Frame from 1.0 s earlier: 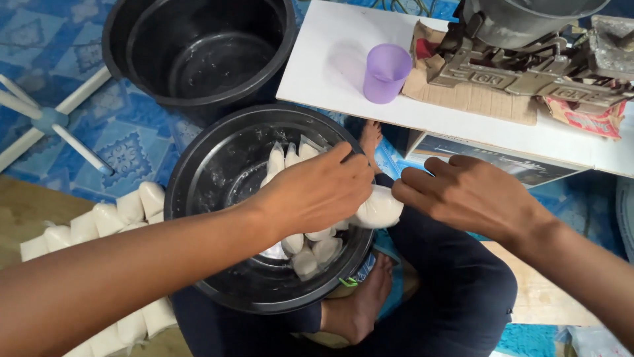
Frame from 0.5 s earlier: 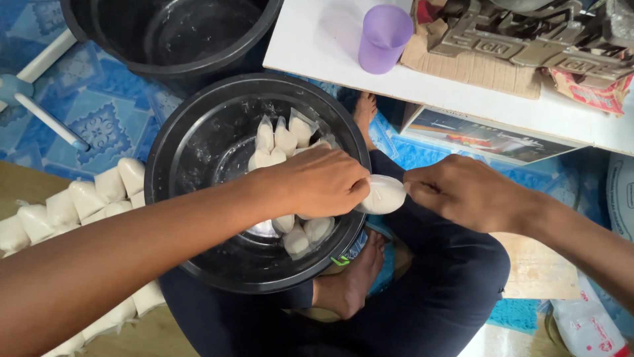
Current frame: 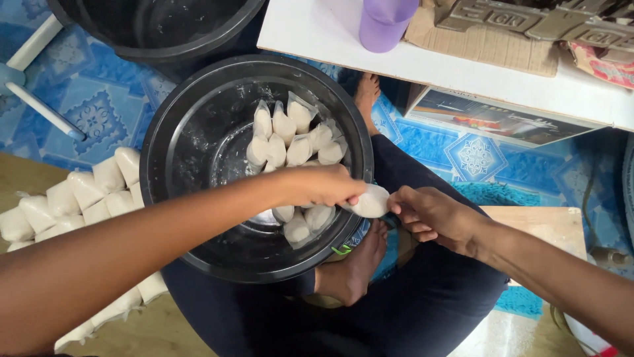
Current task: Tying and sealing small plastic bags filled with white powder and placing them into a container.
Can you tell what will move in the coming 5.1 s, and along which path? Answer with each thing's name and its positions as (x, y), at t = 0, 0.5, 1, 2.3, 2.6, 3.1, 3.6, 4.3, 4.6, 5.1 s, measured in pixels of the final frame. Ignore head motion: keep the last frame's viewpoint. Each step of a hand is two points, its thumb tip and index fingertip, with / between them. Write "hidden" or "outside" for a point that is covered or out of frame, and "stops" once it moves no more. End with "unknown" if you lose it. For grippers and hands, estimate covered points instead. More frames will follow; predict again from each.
small plastic bag of white powder: (371, 201) (377, 184) (360, 179) (377, 154) (372, 153) (373, 155) (370, 153) (360, 139) (360, 137) (365, 139)
left hand: (370, 191)/(345, 203) (361, 181)/(340, 202) (379, 159)/(351, 169) (366, 141)/(349, 159) (357, 142)/(348, 157) (361, 153)/(364, 161) (358, 143)/(366, 149) (353, 118)/(361, 127) (351, 126)/(359, 121) (360, 128)/(336, 91)
right hand: (395, 196)/(398, 214) (401, 189)/(406, 201) (375, 190)/(370, 195) (399, 134)/(397, 148) (392, 146)/(391, 155) (392, 146)/(393, 156) (390, 144)/(390, 159) (384, 126)/(370, 128) (378, 136)/(367, 123) (380, 131)/(373, 116)

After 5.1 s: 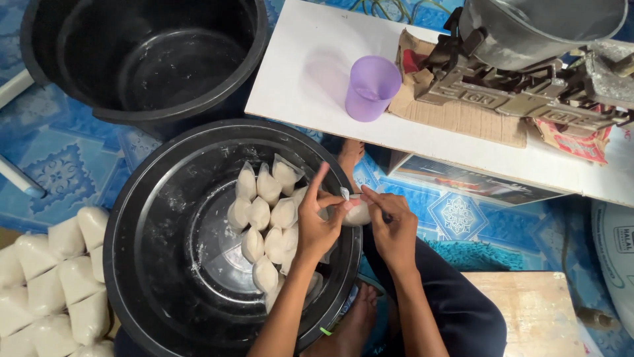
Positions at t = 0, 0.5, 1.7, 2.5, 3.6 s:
small plastic bag of white powder: (357, 211) (361, 216) (363, 219) (370, 218) (364, 214)
left hand: (351, 201)/(326, 163) (363, 207)/(364, 207) (363, 207)/(363, 206) (369, 206)/(365, 214) (363, 198)/(360, 195)
right hand: (371, 202)/(363, 188) (364, 200)/(367, 199) (361, 204)/(364, 204) (372, 205)/(364, 203) (364, 207)/(371, 209)

